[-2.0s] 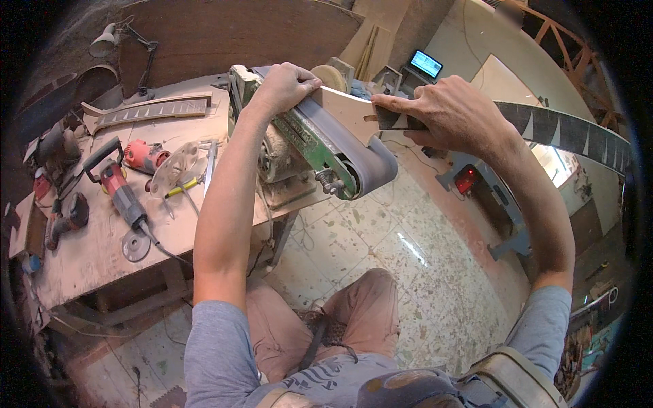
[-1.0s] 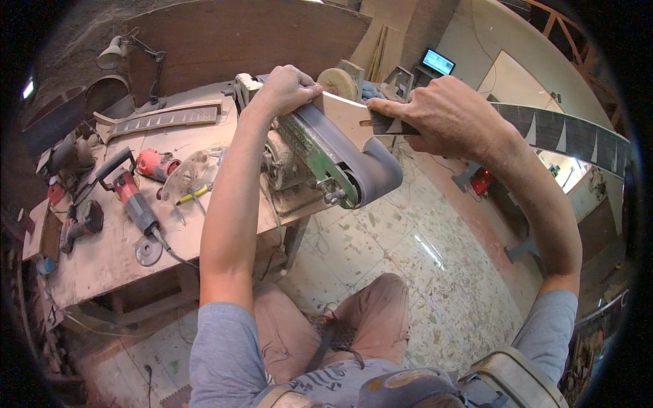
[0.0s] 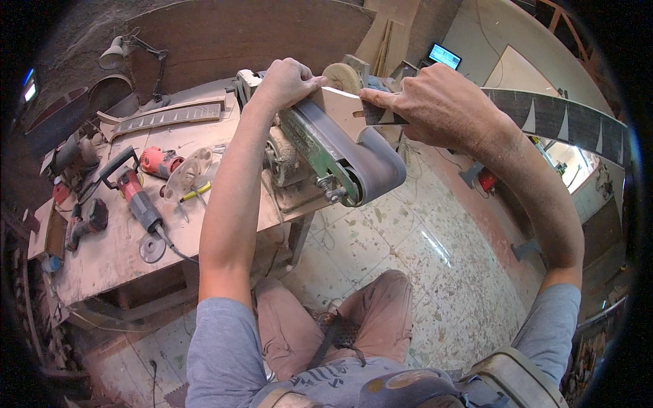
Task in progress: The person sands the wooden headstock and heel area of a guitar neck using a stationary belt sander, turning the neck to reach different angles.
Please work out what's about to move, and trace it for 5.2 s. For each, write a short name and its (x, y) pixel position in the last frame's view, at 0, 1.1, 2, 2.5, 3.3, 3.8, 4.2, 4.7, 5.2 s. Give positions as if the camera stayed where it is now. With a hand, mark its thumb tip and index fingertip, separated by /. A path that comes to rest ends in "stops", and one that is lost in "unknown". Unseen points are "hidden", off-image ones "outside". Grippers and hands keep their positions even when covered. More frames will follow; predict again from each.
guitar neck with pointed wooden headstock and dark fretboard: (518, 108) (513, 107) (508, 102) (514, 105) (506, 96) (512, 106) (513, 110) (483, 169) (502, 220)
left hand: (325, 82)/(309, 83) (309, 88)/(313, 82) (306, 87)/(310, 80) (305, 90)/(311, 83) (297, 87)/(303, 79) (309, 87)/(314, 81) (311, 89)/(316, 84) (375, 95)/(393, 87) (433, 109)/(446, 89)
right hand: (415, 107)/(389, 96) (409, 107)/(378, 91) (401, 101)/(372, 88) (412, 109)/(378, 90) (399, 104)/(367, 86) (403, 105)/(381, 88) (406, 108)/(381, 89) (486, 193)/(470, 149) (484, 231)/(479, 187)

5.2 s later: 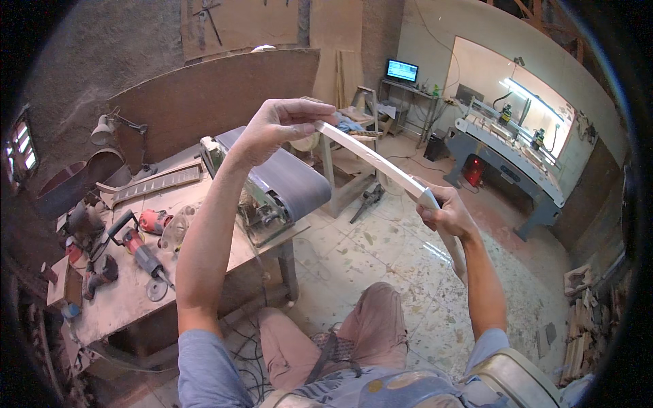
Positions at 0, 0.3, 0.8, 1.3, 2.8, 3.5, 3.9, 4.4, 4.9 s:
guitar neck with pointed wooden headstock and dark fretboard: (428, 200) (438, 210) (423, 216) (414, 198) (366, 100) (354, 95) (350, 90) (349, 94) (405, 91)
left hand: (318, 131)/(330, 110) (333, 126)/(342, 105) (373, 165)/(373, 142) (354, 156)/(355, 162) (287, 124)/(300, 154) (280, 127)/(294, 153) (278, 128)/(292, 152) (276, 130)/(289, 153) (273, 152)/(282, 139)
right hand: (422, 216)/(410, 179) (425, 225)/(419, 188) (412, 226)/(418, 190) (460, 221)/(444, 207) (383, 35)/(373, 28) (362, 28)/(359, 25) (352, 27)/(345, 19) (361, 28)/(357, 21) (442, 50)/(435, 45)

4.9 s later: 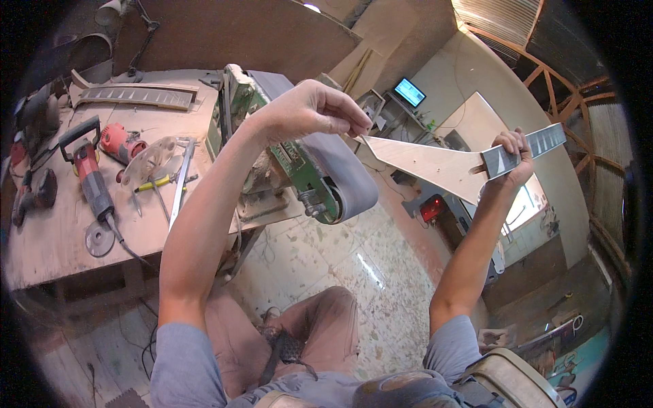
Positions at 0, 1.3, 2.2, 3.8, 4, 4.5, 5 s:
guitar neck with pointed wooden headstock and dark fretboard: (500, 160) (477, 199) (468, 189) (467, 131) stops
left hand: (355, 134)/(364, 124) (420, 141)/(419, 137) (380, 114)/(380, 109) (349, 108)/(329, 138) stops
right hand: (523, 137)/(521, 130) (478, 189)/(478, 192) (475, 185)/(475, 188) (504, 96)/(498, 80) (502, 93)/(497, 76) stops

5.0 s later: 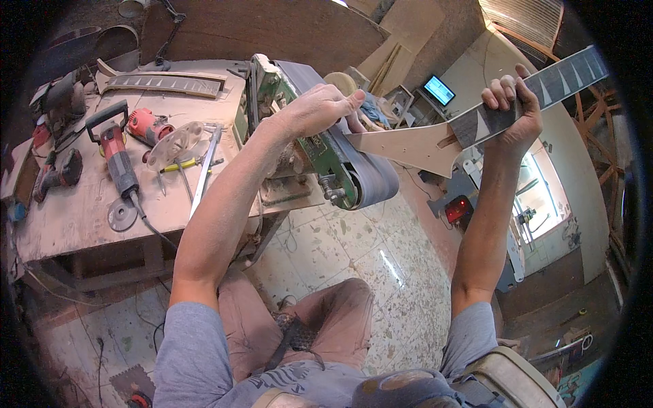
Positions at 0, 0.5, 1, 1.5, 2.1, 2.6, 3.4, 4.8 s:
guitar neck with pointed wooden headstock and dark fretboard: (486, 121) (531, 172) (528, 223) (517, 254) (503, 272) (492, 277) (513, 212) (489, 126)
left hand: (370, 95)/(357, 126) (406, 138)/(398, 146) (453, 214)/(457, 195) (481, 223)/(480, 212) (479, 237)/(475, 230) (481, 250)/(477, 243) (455, 149)/(419, 176) (375, 107)/(356, 133)
right hand: (523, 87)/(517, 69) (549, 149)/(545, 134) (533, 201)/(533, 194) (515, 239)/(514, 242) (500, 260)/(499, 264) (485, 263)/(483, 265) (520, 193)/(518, 193) (533, 100)/(524, 75)

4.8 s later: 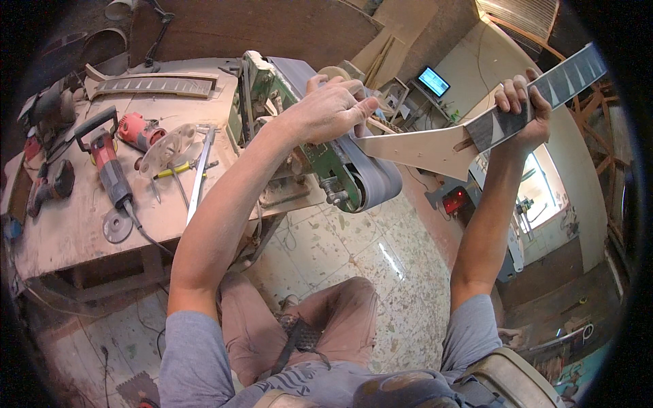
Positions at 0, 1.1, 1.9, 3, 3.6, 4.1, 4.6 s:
guitar neck with pointed wooden headstock and dark fretboard: (497, 124) (535, 147) (552, 231) (487, 249) (468, 252) (461, 250) (475, 276)
left hand: (378, 104)/(357, 131) (394, 145)/(387, 145) (463, 255)/(462, 249) (461, 265)/(458, 260) (438, 256)/(436, 252) (421, 232)/(416, 239) (425, 237)/(419, 239)
right hand: (541, 98)/(531, 72) (559, 122)/(551, 101) (558, 194)/(555, 191) (477, 229)/(471, 229) (466, 241)/(457, 238) (474, 255)/(470, 251) (483, 272)/(493, 255)

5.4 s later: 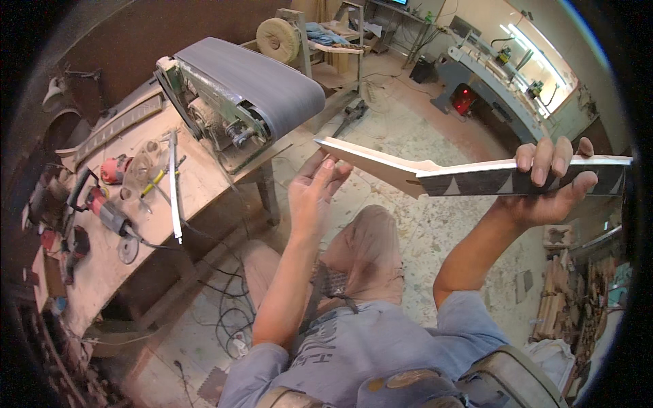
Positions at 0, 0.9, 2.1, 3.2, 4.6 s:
guitar neck with pointed wooden headstock and dark fretboard: (490, 181) (389, 102) (365, 99) (371, 87) (364, 94)
left hand: (328, 160)/(330, 150) (283, 150)/(286, 141) (285, 158)/(283, 151) (289, 151)/(293, 141) (287, 153)/(292, 144)
right hand: (593, 192)/(584, 140) (490, 35)/(448, 2) (428, 19)/(390, 3) (425, 2)/outside (415, 10)/outside

